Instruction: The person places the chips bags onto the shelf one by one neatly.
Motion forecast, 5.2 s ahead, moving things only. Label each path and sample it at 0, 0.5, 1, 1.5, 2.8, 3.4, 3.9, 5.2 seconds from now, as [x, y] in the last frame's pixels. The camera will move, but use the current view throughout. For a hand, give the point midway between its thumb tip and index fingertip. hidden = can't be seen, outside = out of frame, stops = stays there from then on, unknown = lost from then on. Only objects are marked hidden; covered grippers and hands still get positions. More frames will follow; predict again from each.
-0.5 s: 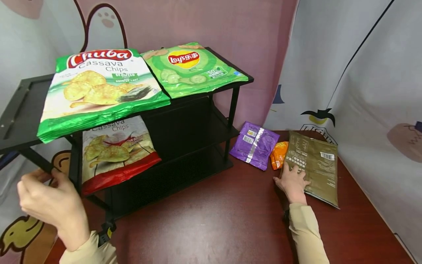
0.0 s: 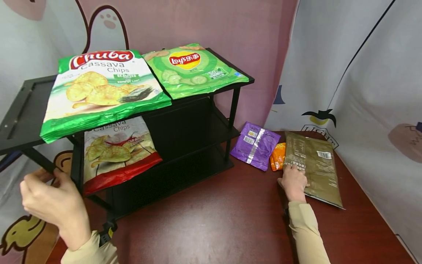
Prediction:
brown and pale blue cassava chips bag: [312, 166] [312, 166] [311, 160] [307, 157] [291, 154] [289, 162] [290, 161] [286, 161]
right hand: [289, 175] [294, 175] [317, 161] [324, 157] [330, 167] [308, 168] [278, 175] [281, 177]

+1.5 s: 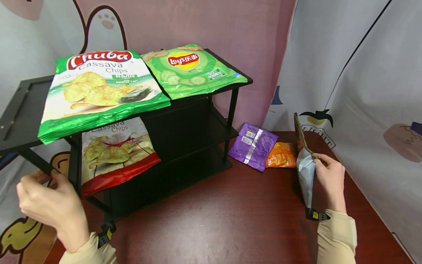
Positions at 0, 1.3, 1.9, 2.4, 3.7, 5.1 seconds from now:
brown and pale blue cassava chips bag: [305, 157] [289, 154] [287, 162] [288, 161] [284, 161] [284, 169]
right hand: [322, 156] [327, 167] [306, 168] [276, 175] [279, 177] [305, 186]

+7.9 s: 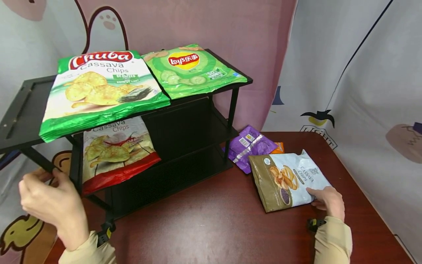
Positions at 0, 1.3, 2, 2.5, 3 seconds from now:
brown and pale blue cassava chips bag: [288, 180] [294, 176] [282, 195] [282, 194] [286, 174]
right hand: [319, 195] [328, 176] [305, 186] [306, 179] [318, 165]

